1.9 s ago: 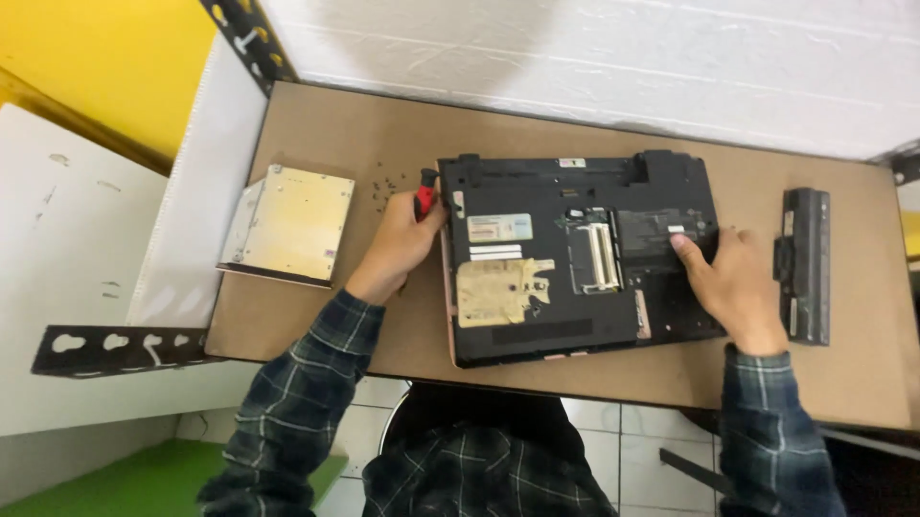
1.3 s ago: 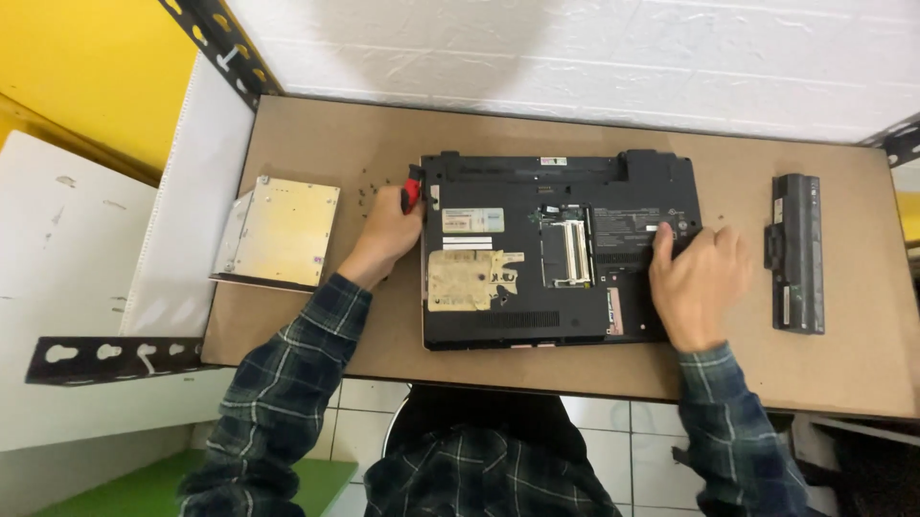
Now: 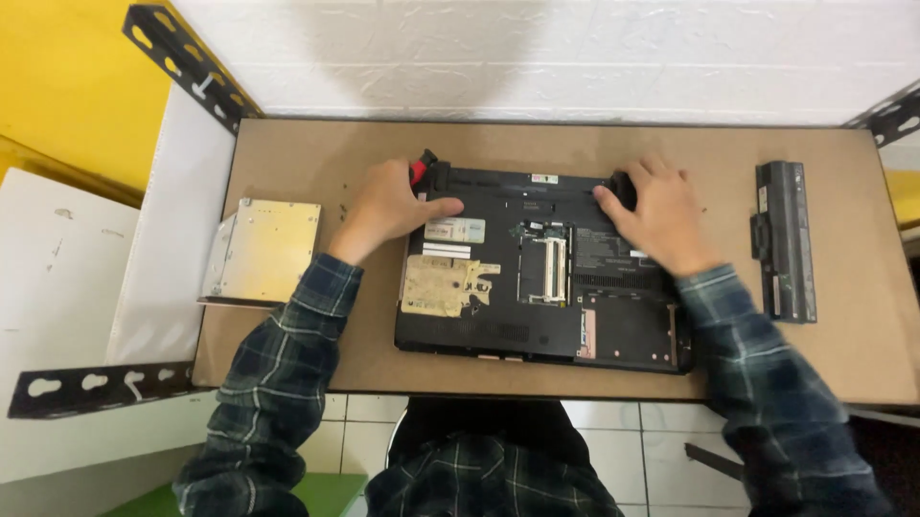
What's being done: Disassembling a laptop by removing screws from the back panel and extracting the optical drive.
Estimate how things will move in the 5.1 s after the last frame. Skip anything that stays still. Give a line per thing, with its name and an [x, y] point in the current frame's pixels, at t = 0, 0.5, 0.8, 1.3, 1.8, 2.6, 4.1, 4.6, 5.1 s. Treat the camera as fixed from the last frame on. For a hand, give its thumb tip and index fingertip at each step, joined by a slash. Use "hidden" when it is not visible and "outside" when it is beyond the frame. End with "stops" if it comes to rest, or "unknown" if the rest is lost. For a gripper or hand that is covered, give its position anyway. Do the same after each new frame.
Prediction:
red and black screwdriver: [417, 174] [434, 188] [414, 190] [410, 185] [431, 166] [444, 174] [410, 253] [440, 220] [506, 220]
left hand: [464, 207]/[415, 198] [463, 243]/[421, 189] [465, 234]/[407, 195] [467, 211]/[422, 188] [432, 230]/[434, 177] [440, 250]/[445, 169] [455, 285]/[418, 256] [477, 250]/[445, 219] [518, 252]/[502, 216]
right hand: [596, 190]/[618, 177] [610, 185]/[617, 180] [610, 183]/[619, 176] [607, 185]/[617, 179] [606, 184]/[620, 178] [602, 183]/[617, 179] [653, 321]/[684, 300] [650, 302]/[691, 267] [637, 290]/[678, 270]

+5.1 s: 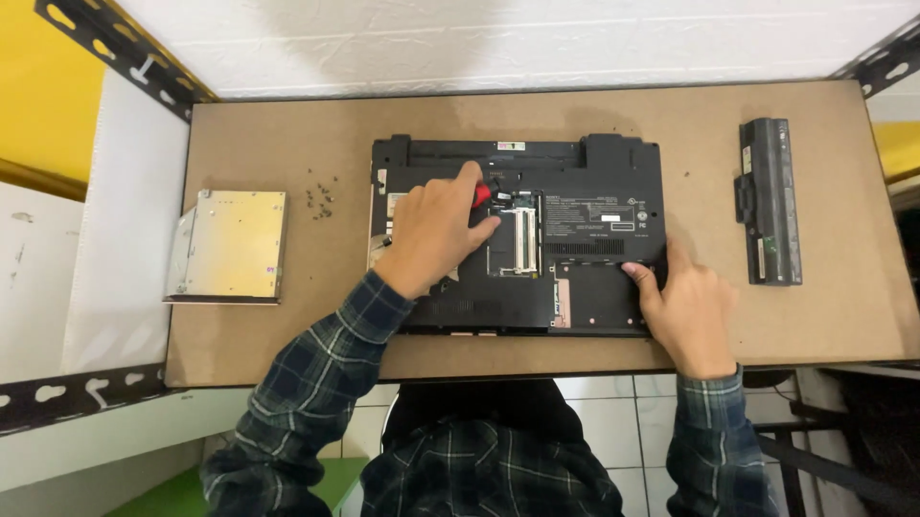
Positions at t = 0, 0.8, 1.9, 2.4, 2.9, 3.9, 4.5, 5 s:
red and black screwdriver: [479, 195] [465, 161] [510, 204] [519, 209] [518, 203] [453, 135] [389, 98] [449, 174]
left hand: [493, 228]/[474, 191] [476, 156]/[480, 131] [497, 218]/[492, 212] [497, 220]/[507, 200] [508, 217]/[511, 197] [459, 155]/[458, 139] [397, 124]/[405, 112] [480, 200]/[463, 185]
right hand: [618, 262]/[661, 238] [620, 141]/[615, 127] [620, 141]/[615, 129] [620, 143]/[614, 130] [620, 141]/[614, 130] [628, 147]/[624, 133] [567, 149]/[557, 112] [478, 193]/[453, 181]

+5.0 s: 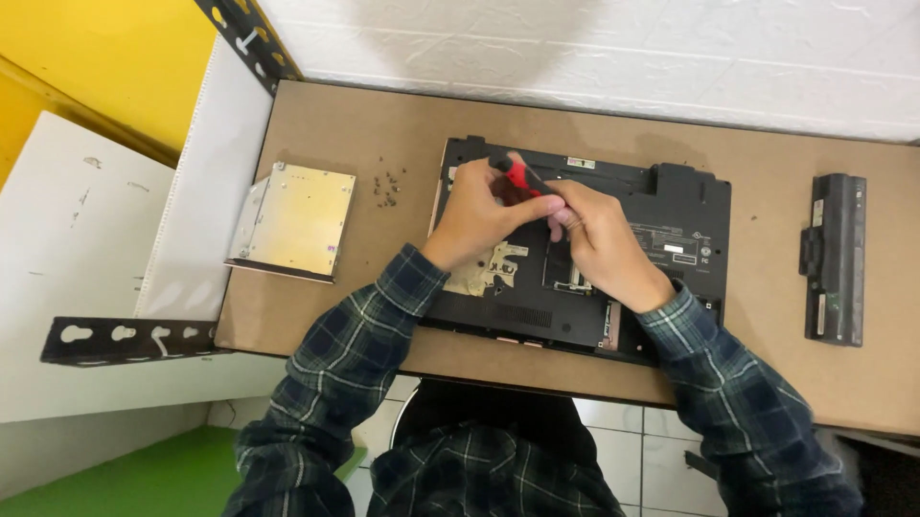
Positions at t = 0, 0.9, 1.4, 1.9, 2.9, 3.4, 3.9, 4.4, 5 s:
red and black screwdriver: [529, 181] [678, 146] [693, 156] [691, 208] [622, 145] [589, 89] [547, 144] [534, 151] [522, 136]
silver optical drive: [295, 221] [304, 221] [508, 210] [594, 256] [593, 228] [590, 237] [652, 196] [643, 174] [646, 177]
left hand: [557, 210]/[540, 194] [363, 239]/[282, 199] [517, 275]/[521, 166] [612, 218]/[582, 106] [522, 91]/[605, 136] [578, 51]/[591, 60] [601, 172]/[594, 131] [586, 164]/[575, 162] [579, 121]/[577, 125]
right hand: [554, 204]/[531, 188] [683, 169]/[669, 162] [666, 186]/[639, 201] [628, 244]/[695, 248] [607, 257]/[600, 185] [612, 253]/[591, 201] [641, 222]/[687, 161] [621, 234]/[639, 184] [632, 229]/[648, 185]

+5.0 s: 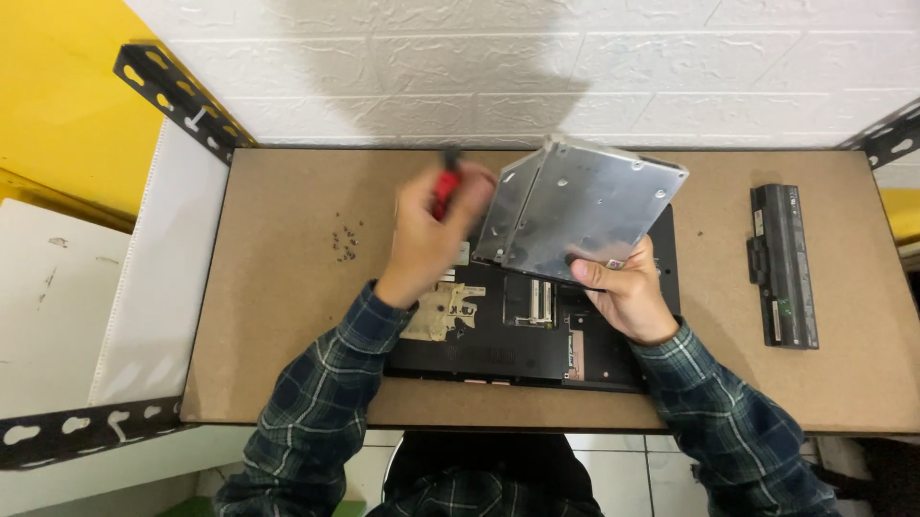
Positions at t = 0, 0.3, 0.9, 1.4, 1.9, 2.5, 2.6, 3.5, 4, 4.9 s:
red and black screwdriver: [444, 194] [381, 146] [464, 206] [471, 167] [399, 106] [465, 175] [479, 187] [492, 214] [483, 195] [550, 245]
silver optical drive: [578, 213] [605, 206] [632, 252] [607, 231] [547, 248] [553, 252] [552, 253] [552, 253] [596, 260] [586, 252]
left hand: [493, 176]/[496, 178] [373, 111]/[403, 106] [563, 208]/[535, 222] [544, 178]/[516, 210] [409, 114]/[431, 91] [502, 189]/[500, 172] [512, 197]/[511, 183] [539, 225]/[526, 206] [525, 250]/[527, 217] [586, 276]/[575, 201]
right hand: [569, 264]/[578, 222] [588, 263]/[607, 207] [626, 329]/[642, 254] [605, 303]/[613, 238] [563, 241]/[557, 210] [572, 251]/[565, 217] [571, 253]/[566, 219] [566, 245]/[565, 228] [618, 277]/[626, 215] [601, 217]/[553, 196]

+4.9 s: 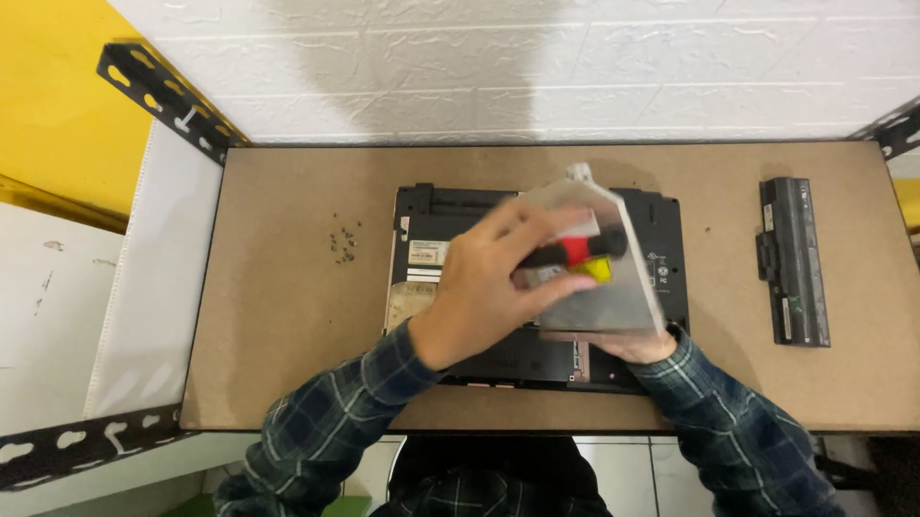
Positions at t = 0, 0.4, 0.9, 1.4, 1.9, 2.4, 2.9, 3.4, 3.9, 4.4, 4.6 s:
red and black screwdriver: [555, 254] [462, 168] [380, 150] [382, 153] [382, 150] [445, 163] [420, 168] [416, 173] [391, 161] [420, 172] [416, 172]
silver optical drive: [592, 258] [588, 249] [520, 231] [542, 222] [543, 217] [505, 276] [487, 260] [539, 200] [524, 180] [543, 196] [541, 202]
left hand: [593, 287]/[580, 208] [520, 200]/[515, 185] [459, 171]/[457, 149] [445, 175]/[463, 155] [444, 170]/[464, 153] [496, 213]/[513, 174] [500, 204]/[488, 200] [481, 208]/[474, 202] [461, 184]/[456, 191] [481, 200]/[473, 196] [473, 196]/[471, 191]
right hand: [607, 222]/[556, 198] [622, 210]/[547, 216] [565, 279]/[556, 256] [594, 255]/[586, 223] [585, 259]/[585, 228] [548, 292]/[514, 307] [536, 303]/[522, 269] [577, 245]/[575, 211] [560, 253]/[554, 228] [588, 228]/[580, 210] [590, 230]/[586, 214]

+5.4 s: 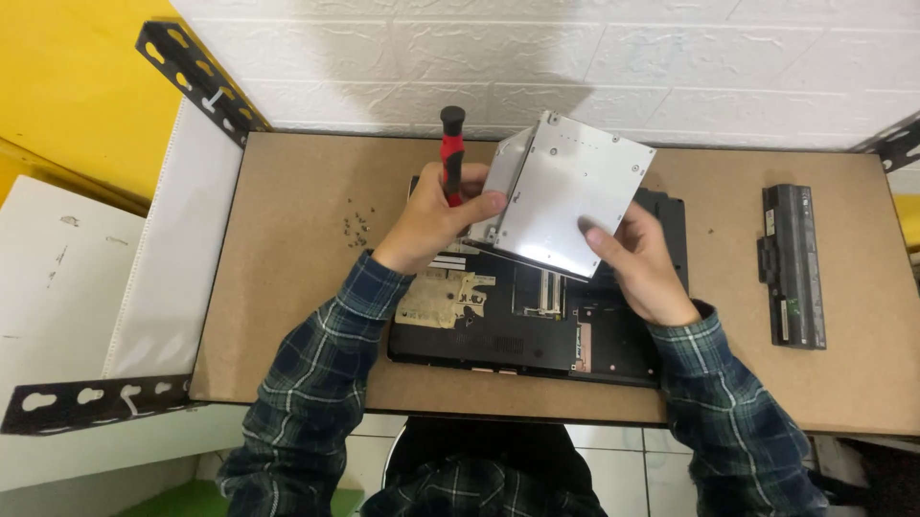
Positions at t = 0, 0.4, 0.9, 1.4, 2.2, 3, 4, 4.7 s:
red and black screwdriver: [453, 168] [452, 172] [484, 264] [434, 210] [250, 216] [297, 229] [289, 251] [290, 224]
silver optical drive: [561, 194] [572, 198] [575, 235] [509, 232] [335, 240] [345, 265] [347, 263] [386, 211]
left hand: [515, 200]/[519, 185] [503, 203]/[510, 193] [509, 219]/[529, 219] [457, 235]/[457, 233] [283, 242]/[277, 228] [298, 259]/[297, 229] [310, 273]/[284, 267] [329, 227]/[341, 232]
right hand: [581, 227]/[578, 200] [582, 225]/[571, 204] [592, 223]/[607, 185] [551, 247]/[580, 189] [579, 231]/[586, 187] [524, 247]/[533, 206] [552, 217]/[541, 187] [456, 253]/[449, 228]

